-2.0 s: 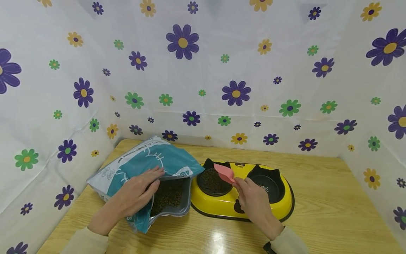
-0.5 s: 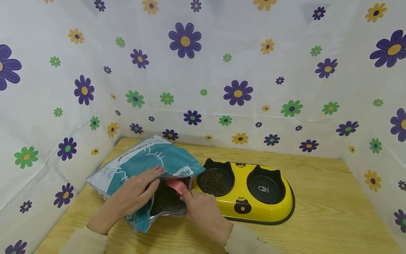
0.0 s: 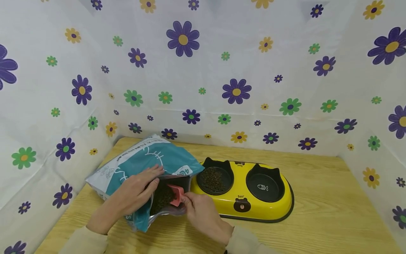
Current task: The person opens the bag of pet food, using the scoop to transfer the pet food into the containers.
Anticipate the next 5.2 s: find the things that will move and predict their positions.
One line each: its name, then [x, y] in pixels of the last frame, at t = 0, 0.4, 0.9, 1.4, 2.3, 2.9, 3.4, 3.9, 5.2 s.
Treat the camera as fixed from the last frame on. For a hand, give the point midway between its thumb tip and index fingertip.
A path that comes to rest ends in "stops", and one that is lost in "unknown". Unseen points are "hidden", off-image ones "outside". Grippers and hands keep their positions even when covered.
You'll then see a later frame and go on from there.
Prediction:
pink plastic scoop: [177, 195] [178, 195] [180, 192] [196, 194] [231, 177] [231, 175] [231, 174] [207, 198] [179, 187]
right hand: [176, 195] [179, 195] [188, 194] [203, 194] [230, 182] [230, 183] [231, 182] [214, 199] [182, 193]

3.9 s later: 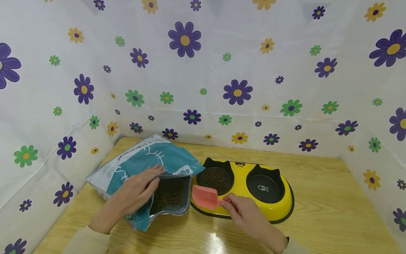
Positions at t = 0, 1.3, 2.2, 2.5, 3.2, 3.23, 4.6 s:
pink plastic scoop: [207, 198] [179, 187] [180, 197] [179, 197] [178, 196] [178, 196] [187, 201]
right hand: [214, 199] [182, 193] [179, 195] [179, 194] [182, 193] [182, 194] [196, 200]

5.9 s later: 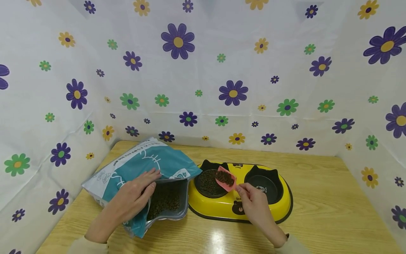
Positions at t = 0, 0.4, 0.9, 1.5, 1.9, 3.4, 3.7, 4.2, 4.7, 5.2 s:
pink plastic scoop: [226, 179] [226, 178] [227, 179] [225, 177] [227, 178] [183, 202] [177, 194] [175, 189] [175, 192] [177, 199]
right hand: [227, 185] [226, 185] [226, 187] [225, 186] [227, 186] [188, 210] [181, 203] [179, 196] [178, 199] [176, 200]

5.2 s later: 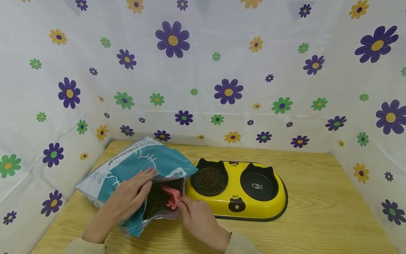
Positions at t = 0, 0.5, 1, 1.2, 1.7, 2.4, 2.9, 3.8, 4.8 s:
pink plastic scoop: [173, 198] [173, 199] [170, 199] [173, 199] [167, 201] [166, 203] [183, 201] [217, 183] [221, 177]
right hand: [173, 199] [174, 197] [174, 197] [173, 200] [172, 199] [175, 201] [193, 200] [221, 188] [219, 184]

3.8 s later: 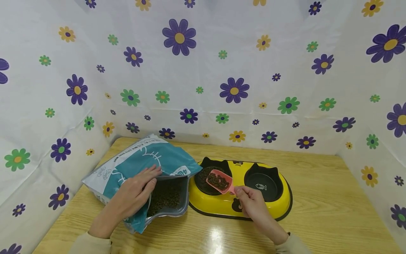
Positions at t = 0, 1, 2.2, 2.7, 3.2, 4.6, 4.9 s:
pink plastic scoop: [221, 182] [225, 177] [224, 175] [204, 193] [180, 198] [177, 193] [174, 197]
right hand: [224, 187] [223, 183] [221, 183] [211, 198] [186, 206] [176, 197] [174, 199]

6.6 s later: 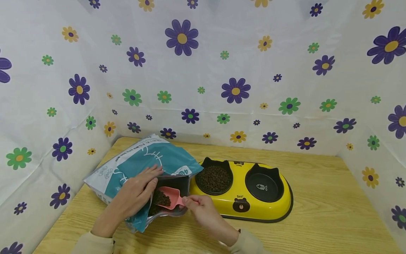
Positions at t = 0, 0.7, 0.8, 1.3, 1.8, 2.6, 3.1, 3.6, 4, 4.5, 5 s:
pink plastic scoop: [171, 198] [183, 205] [186, 205] [199, 201] [211, 193] [227, 177] [227, 176] [227, 176] [226, 175] [226, 176] [200, 197]
right hand: [176, 196] [192, 201] [195, 202] [207, 201] [217, 196] [228, 182] [227, 181] [226, 182] [225, 182] [225, 184] [209, 201]

